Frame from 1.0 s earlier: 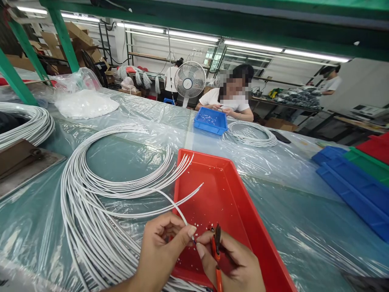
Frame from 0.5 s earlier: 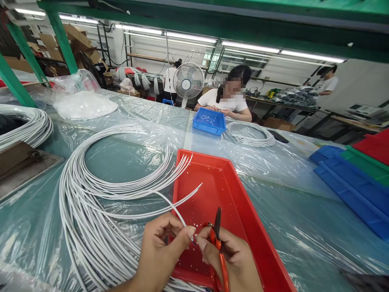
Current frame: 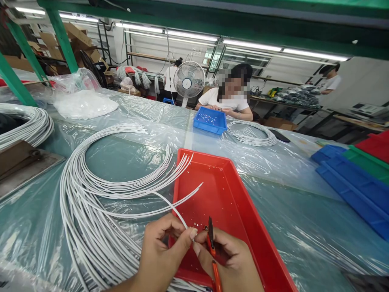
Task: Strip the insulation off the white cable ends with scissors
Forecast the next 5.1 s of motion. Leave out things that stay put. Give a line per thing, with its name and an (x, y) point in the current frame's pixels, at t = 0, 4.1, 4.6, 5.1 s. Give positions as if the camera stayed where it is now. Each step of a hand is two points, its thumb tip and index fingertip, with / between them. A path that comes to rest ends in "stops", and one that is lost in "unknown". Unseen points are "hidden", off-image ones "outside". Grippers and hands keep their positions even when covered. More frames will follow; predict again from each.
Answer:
orange-handled scissors: (212, 250) (265, 259) (248, 248) (245, 244)
white cable: (170, 204) hidden (177, 227) (159, 264)
right hand: (192, 244)/(196, 250) (260, 235)/(245, 267) (223, 229)/(233, 245) (223, 225)/(237, 243)

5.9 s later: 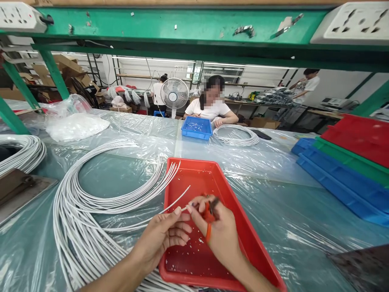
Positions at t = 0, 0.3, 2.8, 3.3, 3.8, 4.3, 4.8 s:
orange-handled scissors: (209, 219) (207, 252) hidden hidden (203, 253) (198, 255) (201, 245)
white cable: (146, 225) (153, 211) (145, 203) (144, 203) (145, 205) (147, 208) (147, 208)
left hand: (183, 210)/(191, 221) (182, 218)/(186, 229) (174, 218)/(180, 231) (172, 216)/(176, 232) (176, 222)/(178, 240) (179, 226)/(180, 246) (176, 222)/(182, 246)
right hand: (191, 208)/(200, 215) (195, 251)/(192, 255) unknown

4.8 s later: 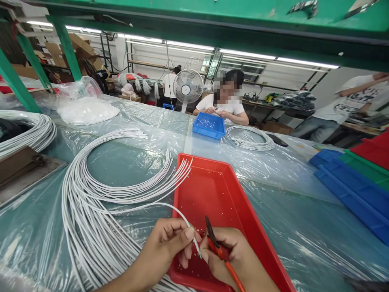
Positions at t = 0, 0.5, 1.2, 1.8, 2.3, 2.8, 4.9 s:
orange-handled scissors: (220, 251) (211, 245) (225, 247) (213, 257) (222, 249) (231, 242) (220, 265)
white cable: (161, 204) (161, 204) (157, 203) (156, 210) (157, 210) (159, 198) hidden
left hand: (196, 224)/(200, 250) (193, 225)/(205, 237) (193, 225)/(191, 242) (194, 231)/(194, 245) (193, 229)/(191, 246) (192, 221)/(187, 239) (183, 188)/(182, 186)
right hand: (204, 256)/(209, 264) (198, 249)/(195, 264) (205, 241)/(202, 240) (205, 248)/(201, 253) unknown

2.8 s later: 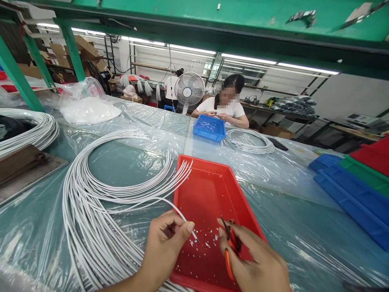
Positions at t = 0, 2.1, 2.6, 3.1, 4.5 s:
orange-handled scissors: (230, 243) (218, 266) (240, 268) (266, 271) (222, 261)
white cable: hidden (173, 184) (191, 196) (196, 217) (179, 198)
left hand: (192, 221)/(187, 239) (183, 189)/(182, 187) (191, 198)/(192, 199) (196, 218)/(200, 225) (196, 214)/(200, 206)
right hand: (225, 235)/(221, 233) (199, 261)/(206, 273) unknown

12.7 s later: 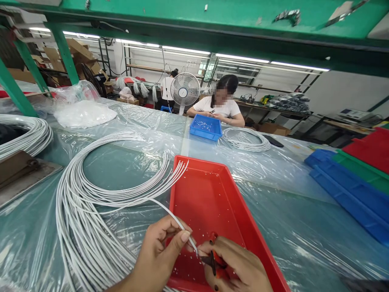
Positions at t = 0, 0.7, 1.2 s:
orange-handled scissors: (214, 262) (214, 246) (220, 238)
left hand: (189, 232)/(191, 240) (193, 236)/(199, 245) (187, 220)/(189, 229)
right hand: (213, 261)/(201, 260) (196, 253)/(205, 268) (214, 236)/(217, 245)

